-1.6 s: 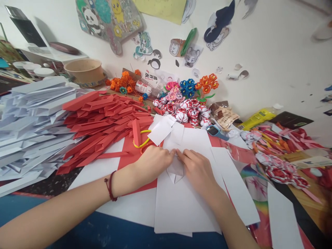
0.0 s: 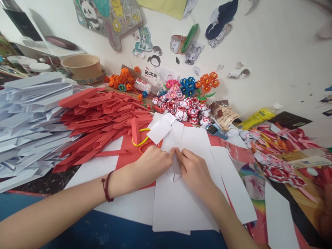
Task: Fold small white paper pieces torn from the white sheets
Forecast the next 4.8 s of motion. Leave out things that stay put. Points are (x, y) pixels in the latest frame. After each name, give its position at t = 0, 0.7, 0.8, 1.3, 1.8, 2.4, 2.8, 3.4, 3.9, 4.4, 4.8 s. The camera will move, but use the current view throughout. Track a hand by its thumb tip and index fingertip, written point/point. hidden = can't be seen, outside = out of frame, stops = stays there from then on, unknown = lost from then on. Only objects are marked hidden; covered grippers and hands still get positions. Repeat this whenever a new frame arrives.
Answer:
small white folded paper piece: (174, 168) (174, 169) (174, 169) (174, 167) (174, 166) (176, 159) (181, 147) (176, 153) stops
left hand: (159, 158)/(173, 150) (162, 159)/(169, 157) (163, 159)/(168, 159) (162, 159)/(163, 163) (170, 149)/(165, 149) (178, 150)/(175, 152) (173, 147)/(169, 148) (168, 151)/(168, 148) (169, 149)/(171, 148) (170, 147)/(172, 149) (171, 149)/(174, 152)
right hand: (181, 157)/(175, 155) (178, 156)/(178, 159) (179, 156)/(180, 163) (180, 156)/(185, 169) (182, 155)/(185, 168) (184, 150)/(184, 154) (193, 145)/(192, 147) (183, 154)/(187, 156) (184, 155)/(183, 153) (186, 154)/(182, 154) (186, 153)/(181, 155)

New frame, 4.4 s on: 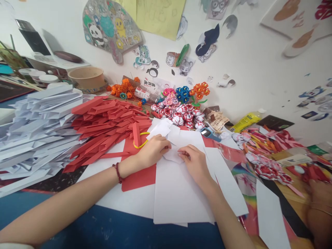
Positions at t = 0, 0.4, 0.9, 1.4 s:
left hand: (168, 148)/(170, 150) (169, 150)/(172, 153) (171, 156)/(169, 158) (170, 155)/(167, 160)
right hand: (182, 154)/(179, 154) (183, 153)/(178, 156) (182, 154)/(180, 161) (182, 155)/(181, 165)

